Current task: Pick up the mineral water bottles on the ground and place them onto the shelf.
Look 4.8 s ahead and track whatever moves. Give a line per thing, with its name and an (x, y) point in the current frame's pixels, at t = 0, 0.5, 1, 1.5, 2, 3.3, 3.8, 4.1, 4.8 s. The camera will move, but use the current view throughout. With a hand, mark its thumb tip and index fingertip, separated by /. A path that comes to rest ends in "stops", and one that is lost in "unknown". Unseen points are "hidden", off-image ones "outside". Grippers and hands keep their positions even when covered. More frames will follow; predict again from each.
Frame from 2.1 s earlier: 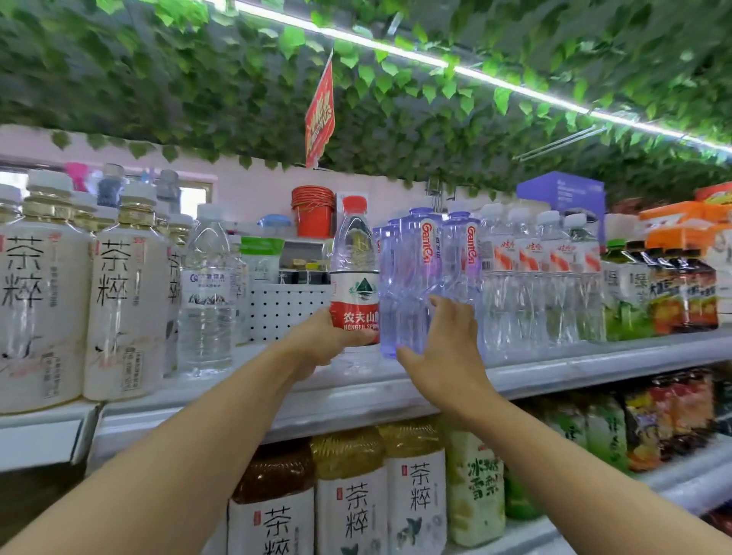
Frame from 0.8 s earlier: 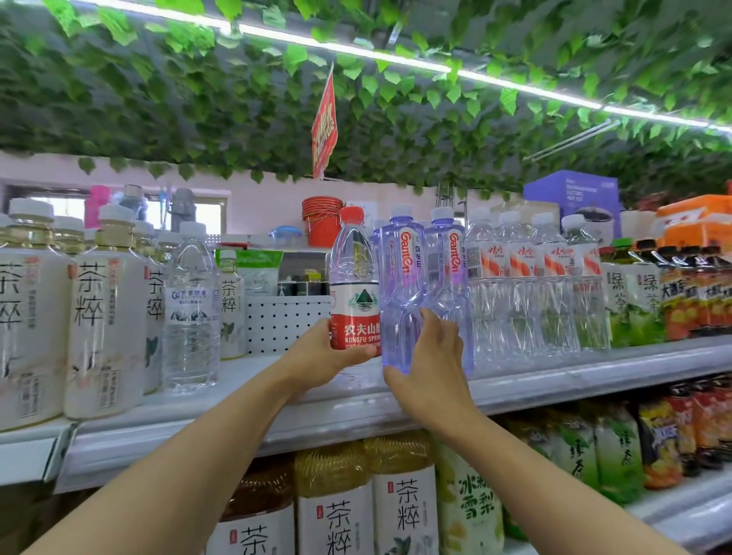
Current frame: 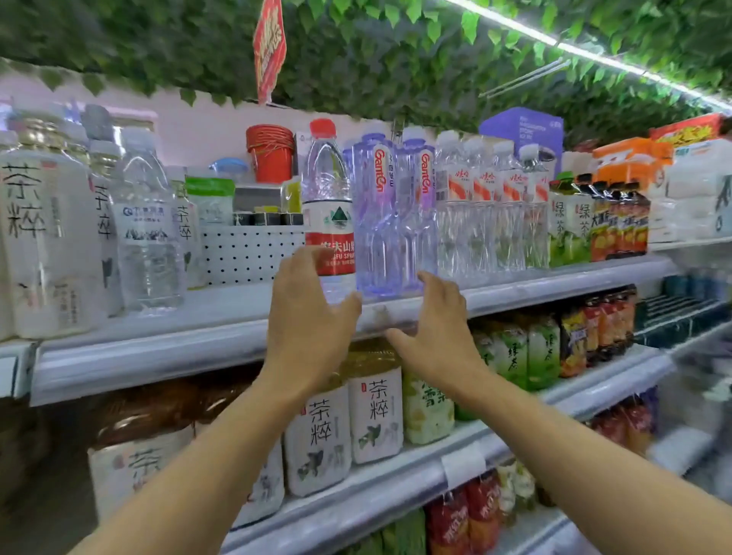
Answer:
left hand: (360, 286)/(336, 246) (503, 548)/(475, 498) outside outside outside outside outside outside outside
right hand: (387, 323)/(415, 265) (499, 518)/(517, 455) outside outside outside outside outside outside (614, 505)/(568, 479)

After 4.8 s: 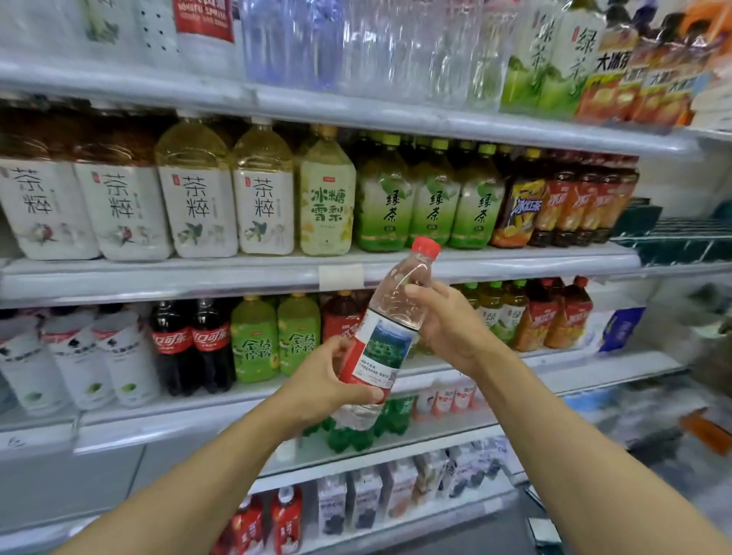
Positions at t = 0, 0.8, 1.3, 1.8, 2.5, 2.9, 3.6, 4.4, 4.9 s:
red-capped Nongfu Spring water bottle: (387, 334) (365, 251) (327, 216) (203, 172) outside outside outside (229, 15) (233, 16)
left hand: (380, 402)/(366, 356) (376, 317)/(368, 300) (336, 248)/(304, 230) (160, 148)/(158, 131) outside outside (165, 24)/outside (205, 53)/(210, 23) (208, 56)/(216, 32)
right hand: (396, 293)/(390, 282) (374, 204)/(353, 221) (320, 167)/(314, 164) (128, 96)/(142, 88) (158, 56)/(171, 7) (161, 71)/(177, 13) (154, 74)/(173, 17) stops

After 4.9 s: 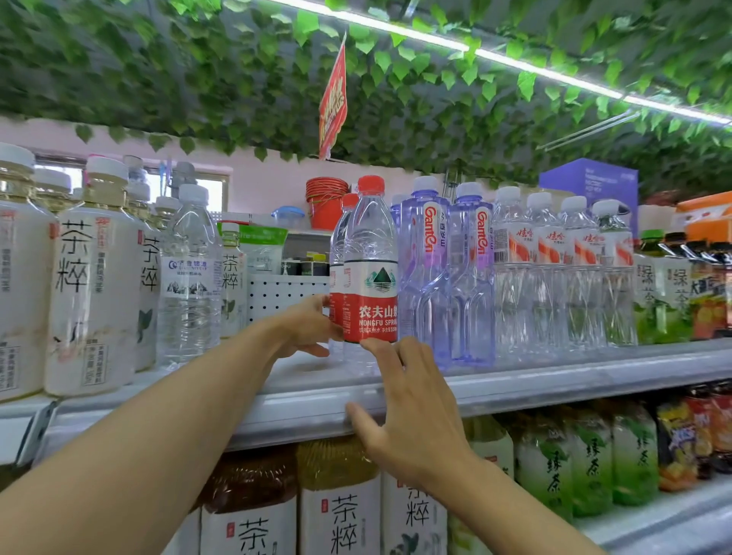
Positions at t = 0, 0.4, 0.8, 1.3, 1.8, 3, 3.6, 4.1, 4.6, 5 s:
left hand: (350, 339)/(349, 311) (348, 341)/(349, 308) (331, 330)/(318, 296) outside outside outside outside outside outside outside
right hand: (341, 402)/(355, 339) (340, 402)/(356, 336) (346, 409)/(367, 340) outside outside outside outside outside outside outside

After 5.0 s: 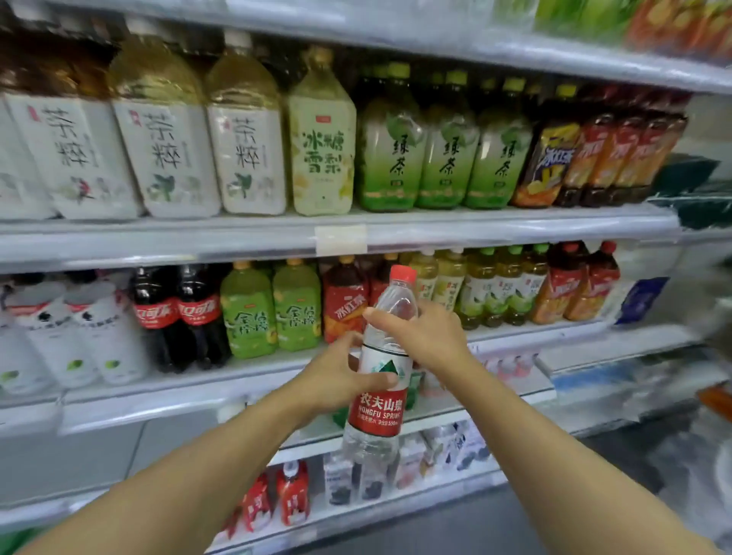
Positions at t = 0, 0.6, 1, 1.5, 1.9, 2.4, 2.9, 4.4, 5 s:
red-capped Nongfu Spring water bottle: (383, 366) (144, 139) outside outside outside outside outside outside outside
left hand: (398, 378)/(381, 345) (187, 148)/(161, 119) outside outside outside outside outside outside outside
right hand: (364, 307)/(387, 317) (124, 4)/(181, 75) outside outside outside outside outside outside outside

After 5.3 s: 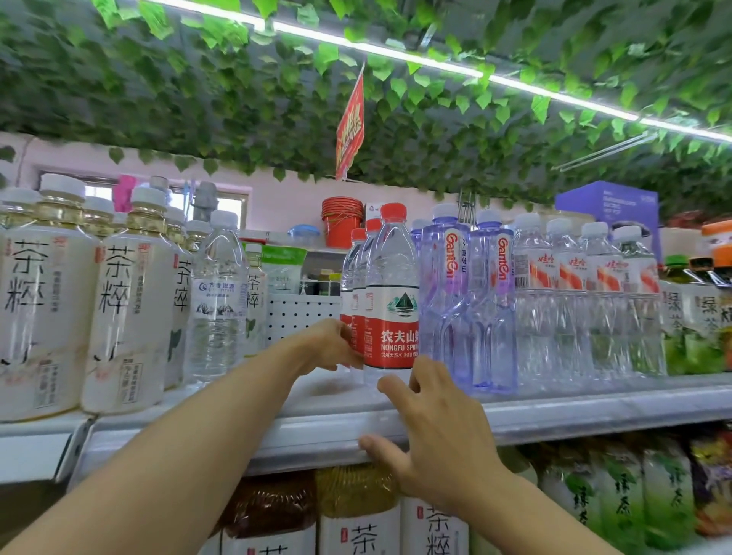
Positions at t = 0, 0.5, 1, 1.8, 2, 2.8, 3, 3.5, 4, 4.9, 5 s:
left hand: (366, 365)/(369, 352) (362, 365)/(367, 354) (342, 349)/(328, 327) (351, 353)/(344, 336) (335, 345)/(324, 321) outside outside unknown
right hand: (357, 440)/(383, 397) (358, 438)/(382, 395) (357, 441)/(383, 395) (359, 444)/(384, 400) (370, 440)/(387, 397) outside outside unknown

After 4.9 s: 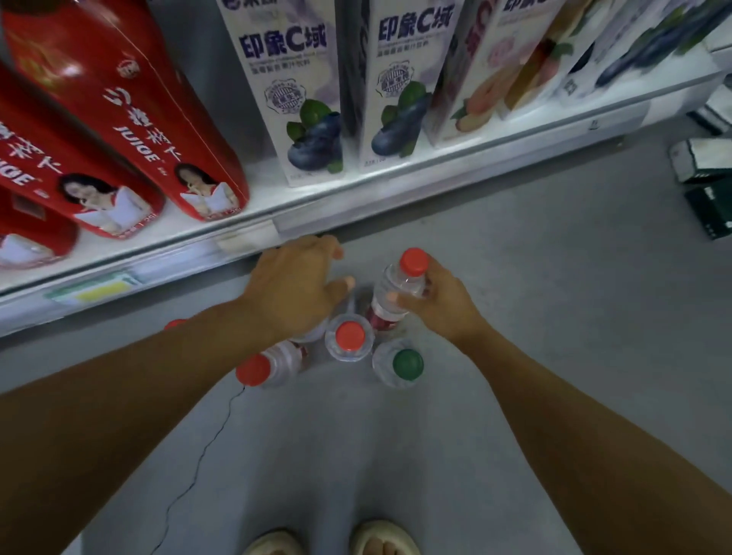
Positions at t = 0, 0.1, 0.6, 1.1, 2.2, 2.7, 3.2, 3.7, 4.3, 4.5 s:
red-capped Nongfu Spring water bottle: (397, 292) (406, 283) (525, 209) hidden hidden hidden hidden hidden hidden hidden
left hand: (353, 276)/(340, 251) (353, 274)/(342, 249) (406, 246)/(399, 158) unknown
right hand: (386, 297)/(396, 268) (402, 273)/(412, 256) (573, 139)/(572, 136) unknown

